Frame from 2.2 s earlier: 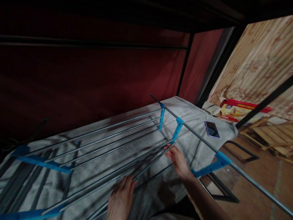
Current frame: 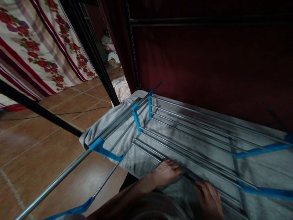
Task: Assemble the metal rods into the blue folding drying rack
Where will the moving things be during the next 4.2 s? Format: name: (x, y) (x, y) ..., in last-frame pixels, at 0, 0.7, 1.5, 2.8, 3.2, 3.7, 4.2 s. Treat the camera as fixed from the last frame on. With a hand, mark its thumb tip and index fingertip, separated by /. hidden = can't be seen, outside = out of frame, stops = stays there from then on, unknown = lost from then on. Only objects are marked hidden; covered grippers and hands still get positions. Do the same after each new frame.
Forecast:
silver metal rod: (182, 172) (174, 163) (187, 165) (191, 171) (193, 173) (198, 168) (202, 163)
left hand: (179, 179)/(177, 174) (176, 167)/(179, 168) (186, 169)/(189, 165) (200, 178)/(198, 173) (198, 179)/(196, 174) (199, 172)/(198, 166) (204, 168)/(204, 163)
right hand: (198, 192)/(193, 188) (207, 184)/(202, 175) (280, 196)/(269, 186) (280, 193)/(259, 189) (280, 193)/(260, 191) outside/(287, 180) outside/(292, 179)

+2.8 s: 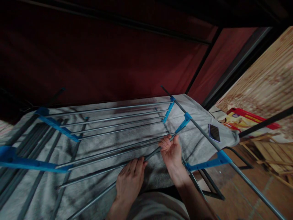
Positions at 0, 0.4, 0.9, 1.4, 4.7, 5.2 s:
silver metal rod: (136, 165) (137, 165) (139, 158) (140, 151) (126, 140) (130, 151)
left hand: (144, 164)/(143, 160) (143, 166)/(142, 162) (141, 160)/(140, 155) (143, 153)/(142, 149) (139, 138)/(137, 138) (145, 149)/(140, 147)
right hand: (177, 133)/(171, 139) (176, 134)/(171, 140) (179, 126)/(175, 125) (179, 124)/(177, 123) unknown

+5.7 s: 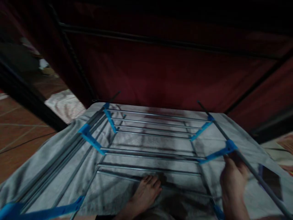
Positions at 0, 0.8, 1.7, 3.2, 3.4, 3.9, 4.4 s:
silver metal rod: (150, 170) (148, 165) (167, 157) (164, 142) stops
left hand: (160, 190)/(160, 186) (147, 171)/(157, 167) (158, 162)/(168, 155) (164, 143)/(171, 141) (162, 143)/(170, 141) (165, 141)/(171, 140) (171, 144)/(174, 139)

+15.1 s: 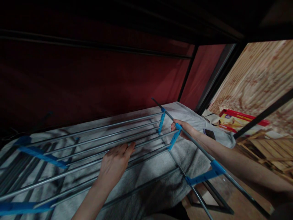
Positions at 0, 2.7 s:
right hand: (173, 121)/(172, 126) (170, 116)/(169, 117)

